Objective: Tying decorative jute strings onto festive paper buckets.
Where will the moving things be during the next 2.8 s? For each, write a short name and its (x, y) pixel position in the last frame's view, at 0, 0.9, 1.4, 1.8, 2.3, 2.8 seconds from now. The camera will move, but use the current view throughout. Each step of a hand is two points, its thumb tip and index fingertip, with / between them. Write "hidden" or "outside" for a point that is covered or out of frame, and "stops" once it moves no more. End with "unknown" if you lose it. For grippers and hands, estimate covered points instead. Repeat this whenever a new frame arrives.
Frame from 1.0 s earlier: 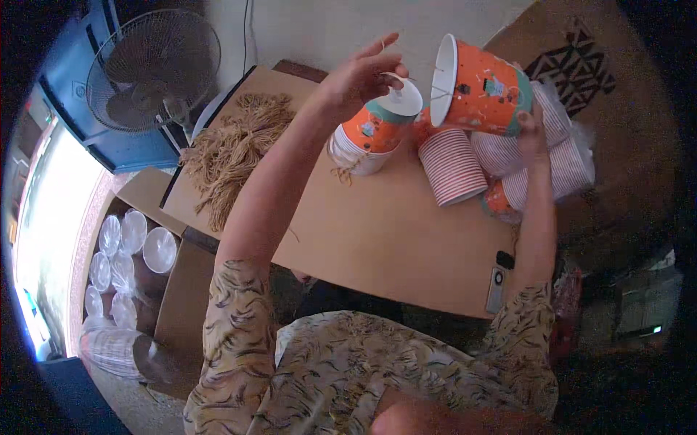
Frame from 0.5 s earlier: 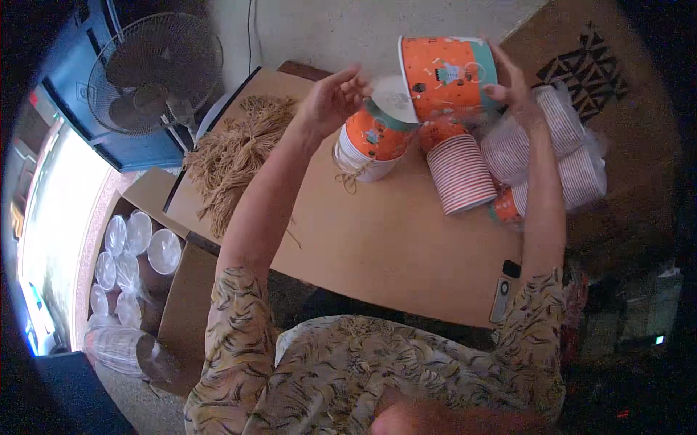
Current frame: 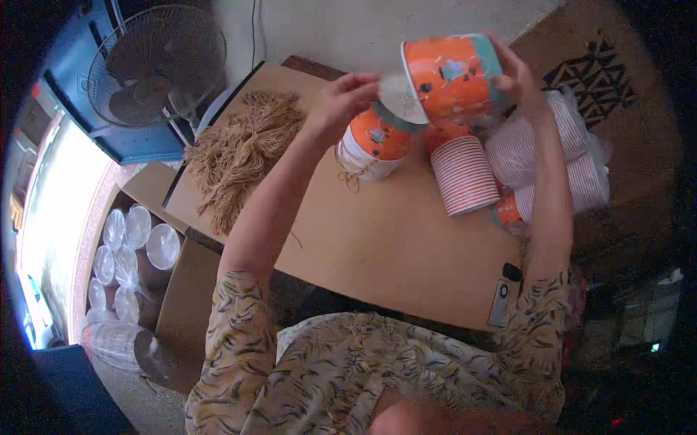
orange festive paper bucket with jute string: (452, 78) (429, 87) (405, 98) (392, 113) (400, 109) (395, 118)
left hand: (370, 87)/(373, 76) (351, 99)/(360, 92) (332, 128)/(331, 120) (332, 146)/(330, 136) (383, 176)/(346, 118) (387, 169)/(352, 119)
right hand: (493, 76)/(484, 36) (466, 86)/(452, 40) (432, 97)/(416, 49) (409, 113)/(387, 61) (408, 111)/(389, 62) (405, 120)/(382, 70)

